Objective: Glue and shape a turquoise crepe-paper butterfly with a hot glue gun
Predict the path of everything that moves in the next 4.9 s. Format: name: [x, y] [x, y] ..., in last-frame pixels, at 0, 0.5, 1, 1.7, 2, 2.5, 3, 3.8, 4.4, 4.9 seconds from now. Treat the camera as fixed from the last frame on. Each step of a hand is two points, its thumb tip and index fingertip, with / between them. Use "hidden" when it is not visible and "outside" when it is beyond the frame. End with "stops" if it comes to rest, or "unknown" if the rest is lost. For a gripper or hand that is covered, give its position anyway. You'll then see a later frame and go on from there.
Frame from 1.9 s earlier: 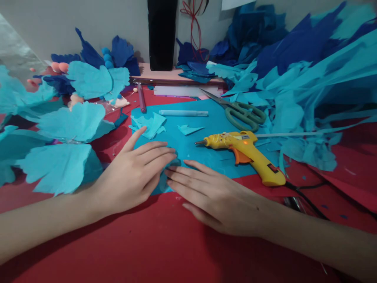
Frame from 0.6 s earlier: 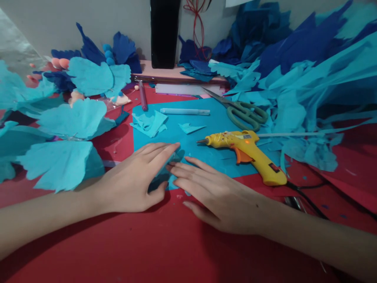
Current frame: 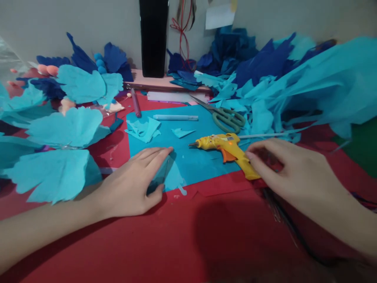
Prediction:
yellow hot glue gun: [228, 145] [230, 145] [244, 146] [220, 148] [226, 149] [220, 153] [218, 156] [210, 154] [215, 154] [212, 157]
turquoise crepe-paper butterfly piece: [168, 173] [168, 174] [167, 175] [167, 176] [167, 176] [166, 178] [166, 180] [162, 174] [161, 175] [154, 171]
left hand: [159, 179]/[173, 151] [159, 179]/[172, 150] [159, 180]/[172, 151] [156, 181]/[169, 153] [156, 181]/[169, 153] [158, 182]/[169, 152] [159, 184]/[169, 154] [152, 175]/[168, 148] [162, 160]/[175, 137] [337, 75]/[271, 99]
right hand: [246, 151]/[246, 158] [239, 157]/[240, 153] [237, 163]/[250, 146] [207, 166]/[228, 146] [211, 164]/[233, 156] [213, 167]/[224, 154] [215, 170]/[222, 157] [212, 164]/[219, 154] [220, 164]/[226, 149] [226, 166]/[225, 148]

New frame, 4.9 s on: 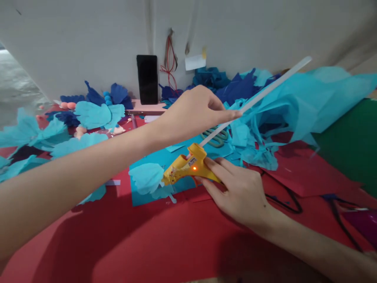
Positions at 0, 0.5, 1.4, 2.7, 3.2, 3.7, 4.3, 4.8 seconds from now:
yellow hot glue gun: [192, 167] [190, 168] [191, 170] [197, 163] [200, 161] [200, 160] [202, 161] [204, 161]
turquoise crepe-paper butterfly piece: [148, 178] [148, 178] [148, 178] [153, 178] [161, 184] [162, 185] [164, 187] [165, 188]
left hand: [244, 114]/[222, 125] [232, 119]/[221, 133] [232, 123]/[222, 135] [151, 195]/[158, 200] [155, 178]/[159, 184] [156, 181]/[163, 177] [158, 187]/[168, 166] [157, 190]/[169, 169]
right hand: [201, 173]/[200, 159] [198, 176]/[200, 161] [197, 178]/[199, 165] [201, 172]/[205, 159] [204, 170]/[209, 157] [202, 168]/[208, 158] [200, 167]/[210, 160] [201, 168]/[211, 163]

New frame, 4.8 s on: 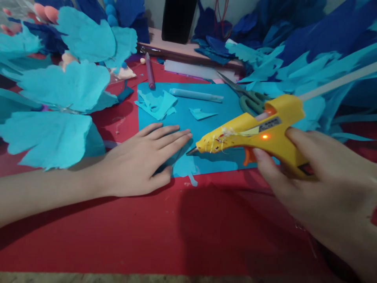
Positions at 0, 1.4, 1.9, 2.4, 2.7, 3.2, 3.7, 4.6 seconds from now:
yellow hot glue gun: [261, 134] [259, 140] [255, 142] [256, 143] [260, 141] [261, 139] [260, 134] [262, 127]
left hand: [171, 163]/[192, 137] [176, 170]/[192, 137] stops
right hand: [255, 144]/[271, 140] [242, 159]/[261, 143] [244, 161]/[268, 166] [242, 165]/[262, 156] [246, 168]/[261, 147] [250, 169]/[263, 149] [245, 156]/[264, 144] [250, 151]/[266, 132]

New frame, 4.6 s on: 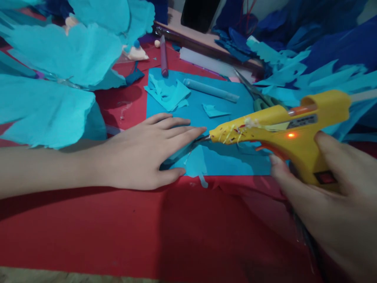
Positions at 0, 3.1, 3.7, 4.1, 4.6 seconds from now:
yellow hot glue gun: [286, 130] [277, 137] [278, 133] [278, 129] [281, 130]
right hand: [267, 155]/[290, 137] [255, 166]/[287, 134] [253, 163]/[286, 134] [257, 158]/[286, 130] [255, 158]/[278, 131]

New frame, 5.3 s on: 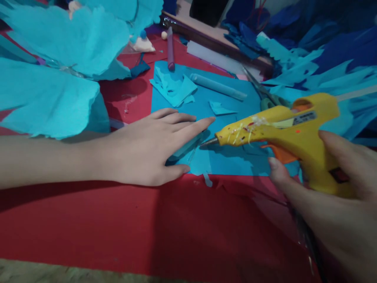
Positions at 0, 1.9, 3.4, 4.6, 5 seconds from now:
right hand: [262, 159]/[290, 134] [267, 154]/[292, 137] [280, 161]/[301, 134] unknown

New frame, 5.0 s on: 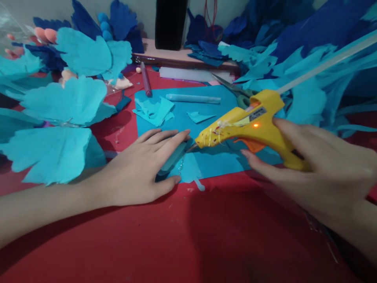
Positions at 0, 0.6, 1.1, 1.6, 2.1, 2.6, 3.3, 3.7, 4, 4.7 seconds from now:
yellow hot glue gun: [252, 125] [288, 105] [273, 111] [264, 119] [287, 103] [328, 83] [323, 87] [324, 84] [299, 94] [260, 117]
turquoise crepe-paper butterfly piece: [181, 164] [184, 160] [181, 159] [181, 160] [185, 158] [195, 150] [185, 148] [181, 148] [178, 148] [169, 154]
left hand: [177, 172]/[187, 135] [179, 171]/[191, 130] [176, 171]/[185, 126] [177, 171]/[184, 127] [180, 177]/[196, 118] [186, 206]/[225, 138] [211, 234]/[228, 153] [219, 216]/[205, 148] [219, 213]/[204, 149] [220, 280]/[231, 200]
right hand: [244, 140]/[272, 122] [271, 130]/[300, 104] [268, 133]/[289, 107] [265, 137]/[284, 113] [290, 126]/[304, 102] [329, 105]/[325, 91] [322, 107]/[322, 91] [325, 106]/[321, 91] [298, 111]/[303, 99] [258, 128]/[256, 122]

